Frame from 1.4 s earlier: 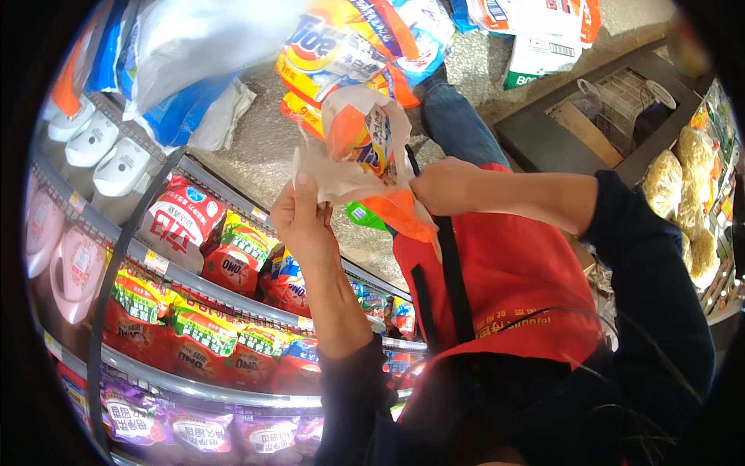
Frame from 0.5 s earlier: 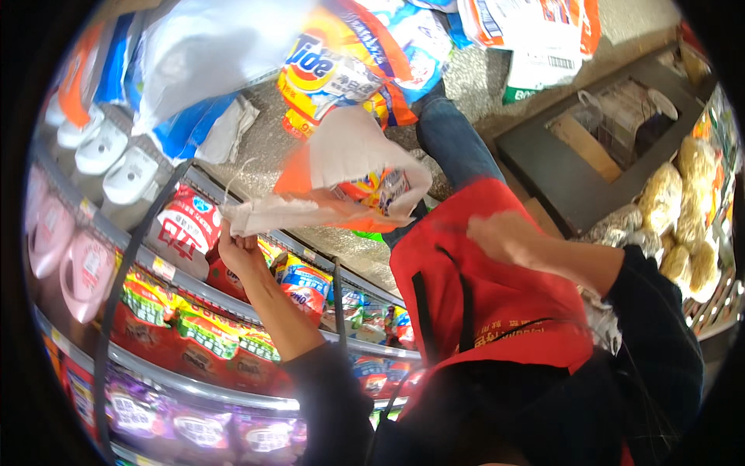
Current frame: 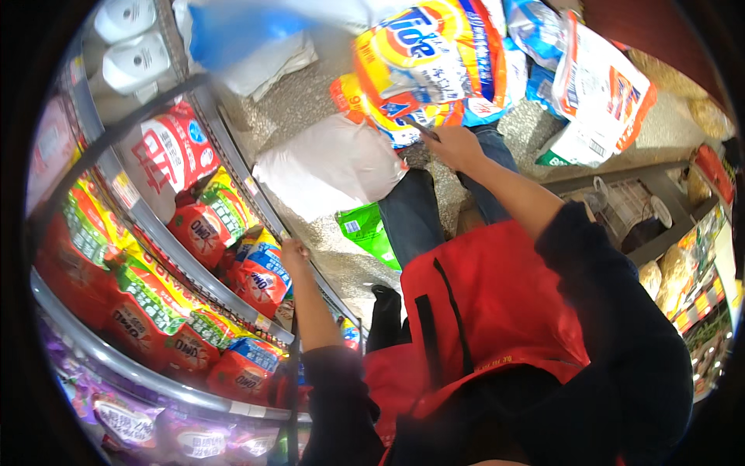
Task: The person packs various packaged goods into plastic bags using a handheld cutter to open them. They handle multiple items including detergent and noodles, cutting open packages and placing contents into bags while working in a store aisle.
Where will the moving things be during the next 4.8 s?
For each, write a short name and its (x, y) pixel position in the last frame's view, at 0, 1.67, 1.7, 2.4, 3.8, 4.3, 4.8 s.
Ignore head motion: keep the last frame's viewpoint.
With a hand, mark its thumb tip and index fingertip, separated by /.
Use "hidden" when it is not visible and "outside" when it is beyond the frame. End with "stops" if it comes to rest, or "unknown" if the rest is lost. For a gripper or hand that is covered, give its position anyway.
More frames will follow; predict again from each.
orange and white woven sack: (329, 163) (590, 49) (574, 40) (524, 158) stops
green and white woven sack: (369, 233) (369, 233) (369, 233) (369, 233) (413, 287) (416, 229) (437, 278)
black handheld cutter: (423, 129) hidden hidden hidden (432, 307) (377, 274) (445, 320)
left hand: (288, 237)/(294, 237) (390, 292)/(397, 290) (398, 295)/(404, 293) (479, 273)/(483, 273) (452, 328)/(447, 324) (451, 287)/(464, 272) (419, 378)/(433, 373)
right hand: (422, 139)/(436, 142) (675, 145)/(667, 135) (644, 144)/(636, 136) (468, 217)/(475, 216) (434, 321)/(444, 310) (398, 284)/(394, 272) (458, 328)/(450, 307)

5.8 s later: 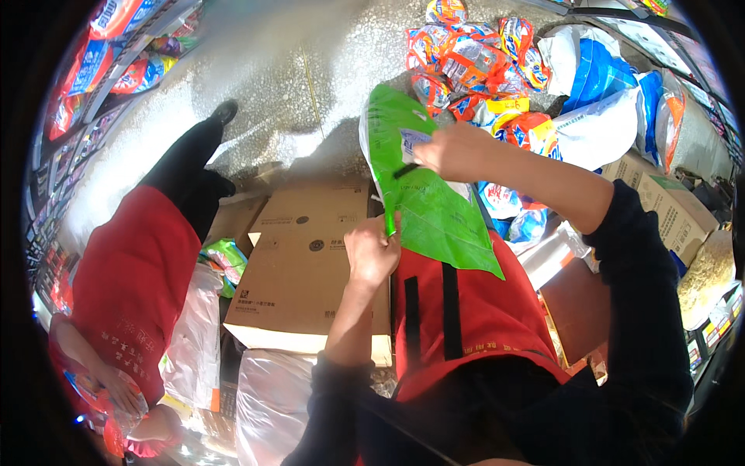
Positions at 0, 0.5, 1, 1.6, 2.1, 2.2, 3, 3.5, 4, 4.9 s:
green and white woven sack: (425, 186) (422, 195) (418, 191) (422, 170) (447, 151) (461, 130) (452, 130) (423, 142) (421, 166) (427, 105)
black handheld cutter: (406, 170) (384, 173) (387, 189) (499, 189) (556, 191) (546, 197) (532, 165) (504, 208) hidden hidden
green and white detergent bag: hidden hidden hidden hidden hidden hidden hidden hidden (450, 183) (343, 256)
left hand: (396, 214)/(386, 232) (378, 211)/(369, 235) (376, 198)/(380, 222) (387, 142)/(395, 154) (445, 87)/(453, 109) (472, 63)/(469, 87) (447, 119)/(431, 122) (488, 124)/(482, 117) (407, 262)/(396, 189) (329, 281)/(326, 269)
right hand: (434, 168)/(436, 165) (417, 167)/(414, 169) (428, 191)/(422, 189) (543, 224)/(542, 221) (550, 207)/(558, 201) (537, 197)/(543, 201) (514, 167)/(510, 170) (487, 213)/(484, 214) (472, 235)/(474, 231) (486, 184)/(489, 176)

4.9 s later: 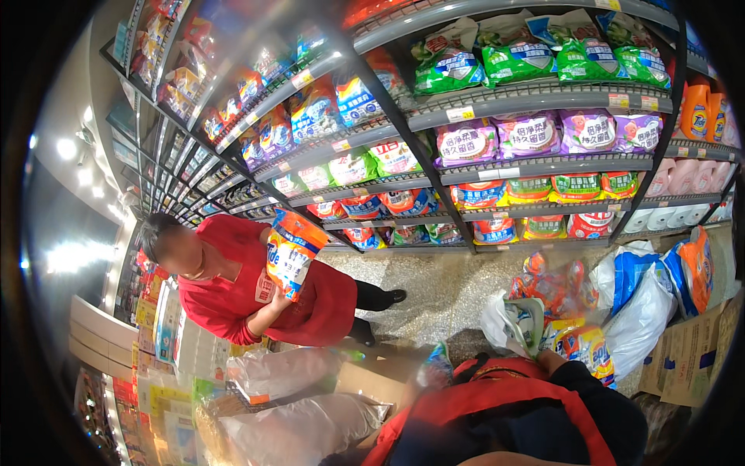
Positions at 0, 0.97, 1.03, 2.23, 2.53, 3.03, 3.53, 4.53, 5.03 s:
green and white woven sack: (514, 324) (510, 330) (510, 330) (516, 325) (519, 328) (519, 328) (517, 331) (476, 304) (482, 321)
black handheld cutter: hidden hidden hidden hidden hidden hidden hidden (504, 279) (524, 354)
green and white detergent bag: (436, 365) hidden hidden (450, 358) (468, 326) hidden hidden hidden hidden
left hand: (422, 372)/(422, 371) (438, 379)/(434, 376) (438, 380)/(434, 377) (443, 358)/(446, 348) (447, 330)/(455, 322) (473, 372)/(471, 369) (467, 350)/(462, 330) (422, 327)/(425, 328) (461, 367)/(466, 371)
right hand: (535, 359)/(540, 358) (527, 373)/(529, 370) (528, 375)/(529, 373) (531, 372)/(534, 373) (532, 371)/(534, 374) (530, 375)/(533, 375) (529, 388)/(530, 391) (499, 280)/(503, 278) (519, 354)/(524, 352)

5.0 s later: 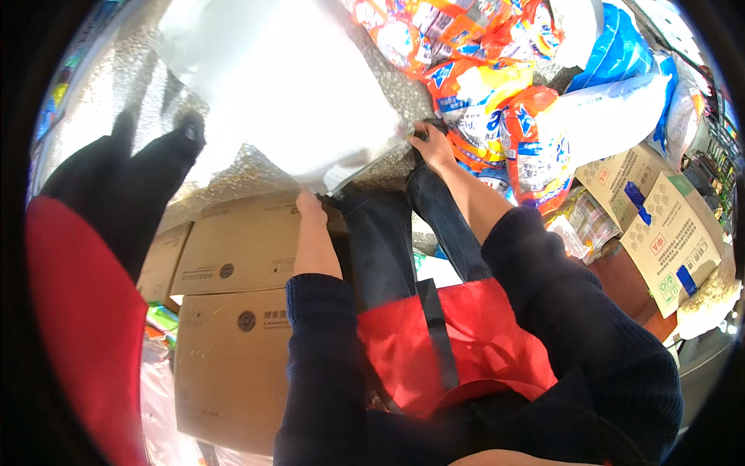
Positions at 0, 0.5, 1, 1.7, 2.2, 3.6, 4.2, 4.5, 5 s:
green and white woven sack: (297, 93) (302, 102) outside (617, 160) (694, 218) stops
black handheld cutter: (419, 134) (421, 177) hidden hidden hidden outside hidden hidden hidden
left hand: (298, 186)/(311, 187) (318, 194)/(323, 190) unknown
right hand: (411, 138)/(417, 129) (400, 142)/(408, 143) unknown

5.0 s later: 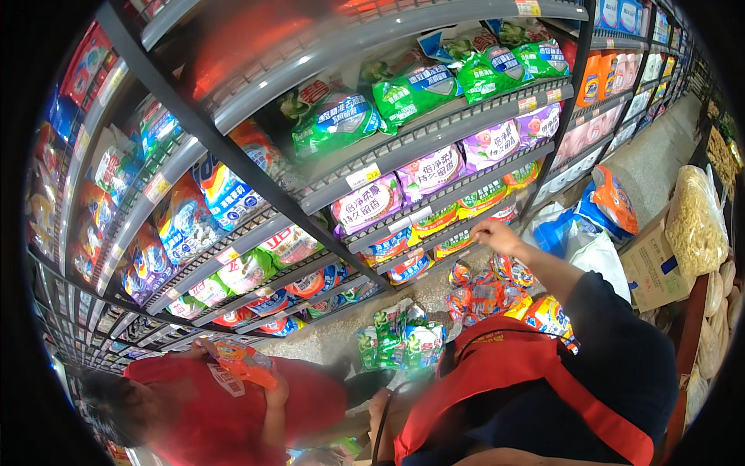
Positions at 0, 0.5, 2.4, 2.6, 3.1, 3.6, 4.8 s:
green detergent bag with blue label: (489, 70) (489, 70) (535, 63) (523, 57) (517, 50) (528, 37) hidden
green detergent bag with blue label: (416, 93) (416, 93) (416, 93) (416, 93) (416, 93) (447, 88) (537, 48)
green detergent bag with blue label: (335, 120) (335, 120) (335, 120) (335, 120) (335, 120) (335, 120) (356, 127)
left hand: (399, 390)/(391, 393) (447, 284)/(436, 266) (496, 29)/(486, 26) (484, 25)/(474, 19) (388, 52)/(375, 41) (398, 73)/(401, 75) (307, 92)/(307, 94)
right hand: (476, 236)/(472, 235) (518, 152)/(514, 142) (524, 60)/(570, 73) (510, 53)/(550, 54) (479, 57)/(489, 43) (469, 65)/(473, 58) (469, 62)/(478, 43)

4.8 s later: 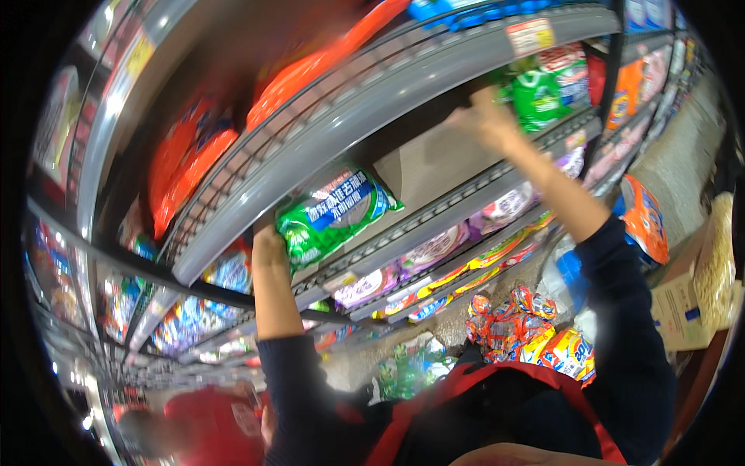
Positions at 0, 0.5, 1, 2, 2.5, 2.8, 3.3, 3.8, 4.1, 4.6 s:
green and white detergent bag: hidden hidden hidden hidden (416, 354) (416, 354) (416, 354) (416, 354) (424, 362) (426, 371)
green detergent bag with blue label: (332, 216) (536, 182) (549, 77) (559, 115) hidden hidden hidden hidden hidden hidden
left hand: (273, 182)/(276, 179) (494, 132)/(498, 125) (557, 129)/(519, 86) (542, 136)/(535, 138) (448, 426)/(451, 427) (454, 420)/(447, 421) (436, 409)/(428, 402) (432, 392)/(431, 396) (432, 368)/(416, 369) (422, 381)/(427, 378)
right hand: (456, 117)/(470, 82) (579, 185)/(565, 174) (574, 100)/(597, 85) (527, 51)/(541, 25) unknown

